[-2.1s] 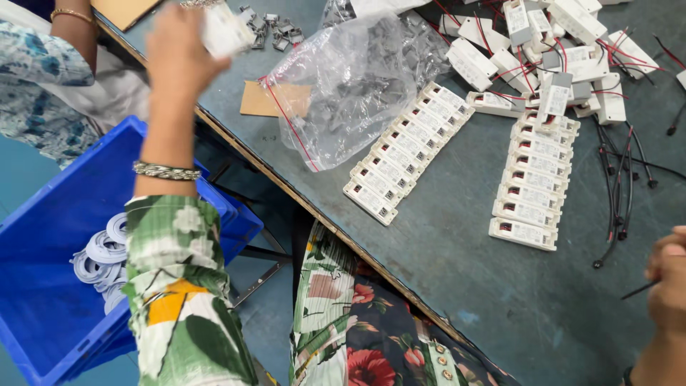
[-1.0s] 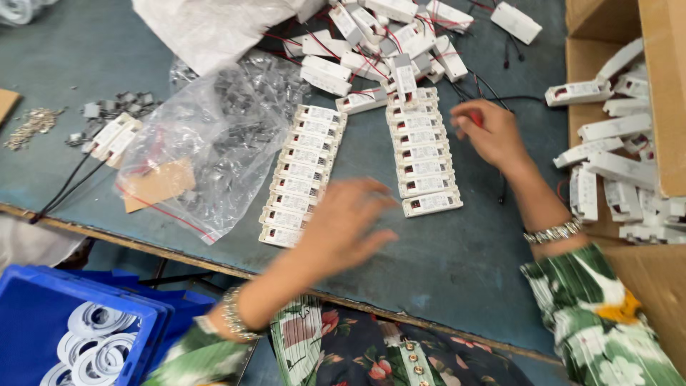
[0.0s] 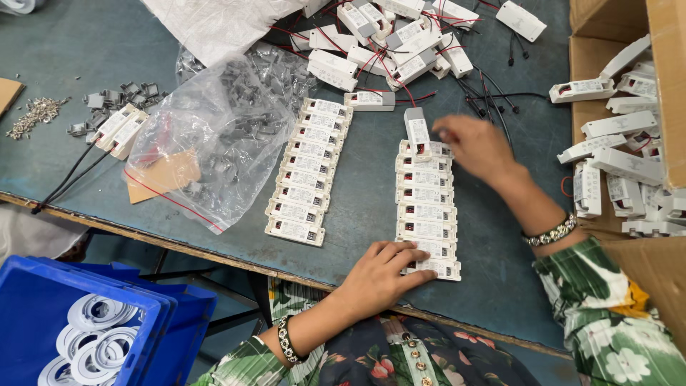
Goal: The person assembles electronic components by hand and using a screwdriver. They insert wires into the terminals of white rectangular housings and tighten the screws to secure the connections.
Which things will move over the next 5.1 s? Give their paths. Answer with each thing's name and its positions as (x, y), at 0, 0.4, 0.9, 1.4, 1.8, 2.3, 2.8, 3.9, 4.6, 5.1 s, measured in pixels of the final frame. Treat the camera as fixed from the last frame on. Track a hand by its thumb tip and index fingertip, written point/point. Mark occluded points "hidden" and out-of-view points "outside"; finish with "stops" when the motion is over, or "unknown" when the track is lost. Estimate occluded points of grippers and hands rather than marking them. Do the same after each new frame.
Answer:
red-handled screwdriver: (434, 104) (443, 109) (455, 115) (489, 114) (515, 113) (496, 132) (486, 146) (469, 157) hidden hidden
white housing with gray cap and red wires: (417, 134) (414, 136) (427, 103) (429, 131) (429, 131) (429, 131) (436, 133) (407, 162) (402, 34) (400, 1)
white housing with gray cap and red wires: (370, 101) (370, 101) (370, 101) (370, 101) (370, 101) (370, 101) (370, 101) (370, 101) (370, 101) (370, 83)
left hand: (411, 280)/(433, 271) (418, 286)/(434, 276) (417, 286)/(432, 274) (413, 284)/(434, 276) (413, 279)/(430, 267) (414, 270)/(418, 253) (407, 259)/(409, 246) (400, 233)/(400, 219) (370, 245)/(370, 232) (379, 243)/(380, 228)
right hand: (441, 134)/(436, 125) (433, 129)/(401, 128) (440, 122)/(442, 96) (466, 113)/(465, 100) (497, 112)/(502, 107) (478, 131)/(478, 117) (468, 148)/(467, 136) (447, 149)/(443, 141) (416, 52)/(410, 49) (359, 75)/(361, 65)

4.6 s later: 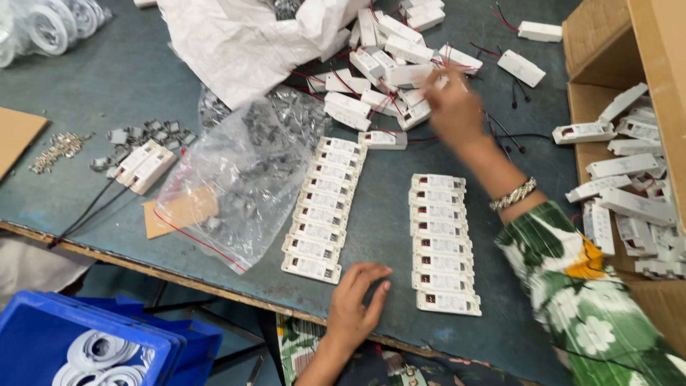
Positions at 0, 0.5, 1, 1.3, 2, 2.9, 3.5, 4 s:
red-handled screwdriver: hidden hidden hidden hidden hidden (529, 83) (527, 86) (517, 77)
white housing with gray cap and red wires: (411, 75) (409, 45) hidden hidden hidden hidden hidden hidden
white housing with gray cap and red wires: (383, 139) (380, 119) (398, 81) (398, 68) (413, 76) stops
white housing with red wires: (468, 92) (468, 92) (468, 92) (468, 92) (485, 92) (485, 59) stops
left hand: (385, 283)/(386, 270) (394, 280)/(395, 265) (394, 286)/(393, 272) (393, 295)/(391, 282) (400, 279)/(400, 267) (394, 283)/(395, 273) stops
right hand: (425, 93)/(420, 90) (368, 112)/(370, 102) (390, 70)/(399, 66) (389, 53)/(397, 44) (482, 106)/(499, 109) (517, 86)/(527, 86) (517, 102)/(534, 95) (504, 87)/(512, 88)

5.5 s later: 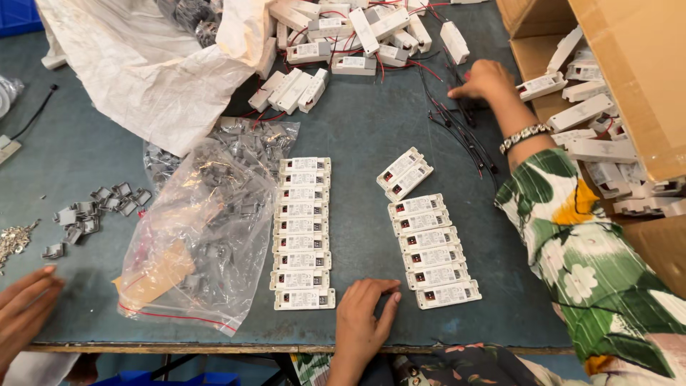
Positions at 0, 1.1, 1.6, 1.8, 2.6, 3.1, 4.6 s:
red-handled screwdriver: (468, 76) (491, 130) (508, 168) (505, 170) (453, 234) (432, 247) (471, 268)
bunch of black cables: (463, 123) (474, 162) (470, 159) (458, 166) stops
black cable with connector: hidden hidden hidden hidden (393, 234) (383, 263) (334, 346)
left hand: (396, 296)/(393, 286) (400, 294)/(398, 284) (425, 294)/(423, 283) (431, 292)/(428, 281) (360, 238)/(366, 218) (380, 277)/(377, 264) (401, 303)/(394, 304)
right hand: (448, 98)/(476, 81) (467, 141)/(464, 125) (491, 176)/(496, 163) (492, 172)/(496, 167) (421, 245)/(418, 235) (392, 261)/(386, 249) (466, 280)/(475, 242)

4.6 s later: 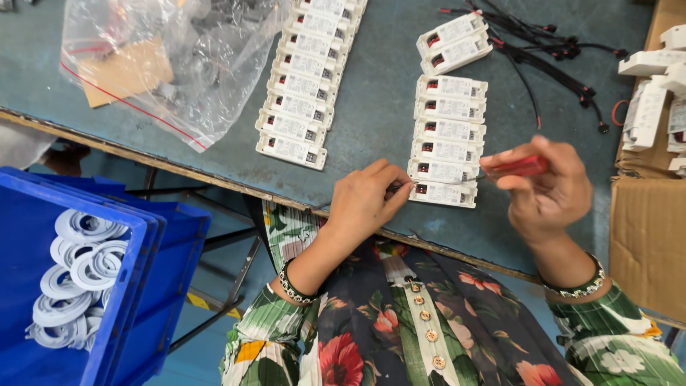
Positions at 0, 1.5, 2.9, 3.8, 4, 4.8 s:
red-handled screwdriver: (514, 167) (456, 204) (492, 174) (554, 154) (568, 149) (516, 109)
black cable with connector: (327, 206) (328, 203) (331, 222) (333, 224) (330, 225) (380, 253)
left hand: (411, 186)/(403, 184) (417, 192)/(407, 188) (428, 204)/(427, 196) (431, 207)/(426, 206) (429, 209)/(422, 206) (460, 130)/(454, 116)
right hand: (502, 178)/(537, 138) (457, 229)/(475, 212) (502, 174)/(516, 157) (529, 110)/(532, 105) (535, 130)/(538, 122) (473, 104)/(474, 91)

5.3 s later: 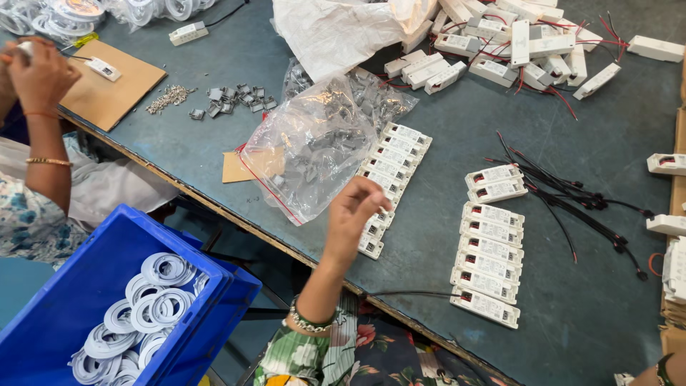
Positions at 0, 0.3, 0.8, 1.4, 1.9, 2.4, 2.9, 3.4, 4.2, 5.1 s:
red-handled screwdriver: hidden hidden hidden (517, 255) (638, 256) (577, 263) (528, 269) (517, 273) (504, 293) (494, 303)
left hand: (381, 194)/(380, 199) (240, 216)/(187, 185) (389, 303)/(395, 247) (432, 267)/(437, 261) (443, 279)/(445, 272) (464, 284)/(464, 269) (465, 298)/(464, 284) (467, 303)/(461, 297) (463, 295)/(464, 285) (451, 295)/(453, 287)
right hand: (573, 238)/(569, 230) (582, 249)/(575, 241) (601, 252)/(588, 243) (516, 264)/(506, 260) (625, 255)/(610, 256) (624, 258)/(612, 255) (510, 266)/(514, 264) (493, 271)/(501, 270) (475, 314)/(480, 278) (470, 318)/(474, 292)

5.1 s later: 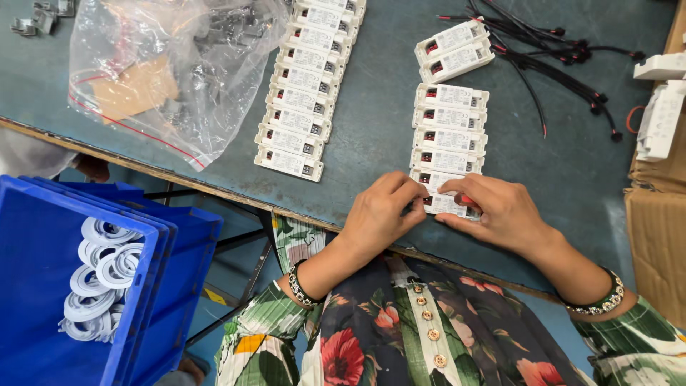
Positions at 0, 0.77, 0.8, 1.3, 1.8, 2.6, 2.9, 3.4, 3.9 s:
red-handled screwdriver: (467, 200) (480, 202) (479, 205) (479, 203) (478, 204) (504, 204) (501, 206) (496, 211) (494, 219)
left hand: (420, 203)/(420, 196) (433, 216)/(428, 204) (433, 216)/(428, 205) (426, 209)/(425, 199) (429, 210)/(427, 200) (407, 225)/(427, 205) stops
right hand: (442, 220)/(445, 192) (448, 223)/(454, 188) (448, 224)/(454, 189) (449, 221)/(456, 192) (450, 222)/(457, 193) (504, 211)/(519, 190) (501, 214)/(516, 193) (496, 222)/(510, 199) (489, 230)/(501, 207)

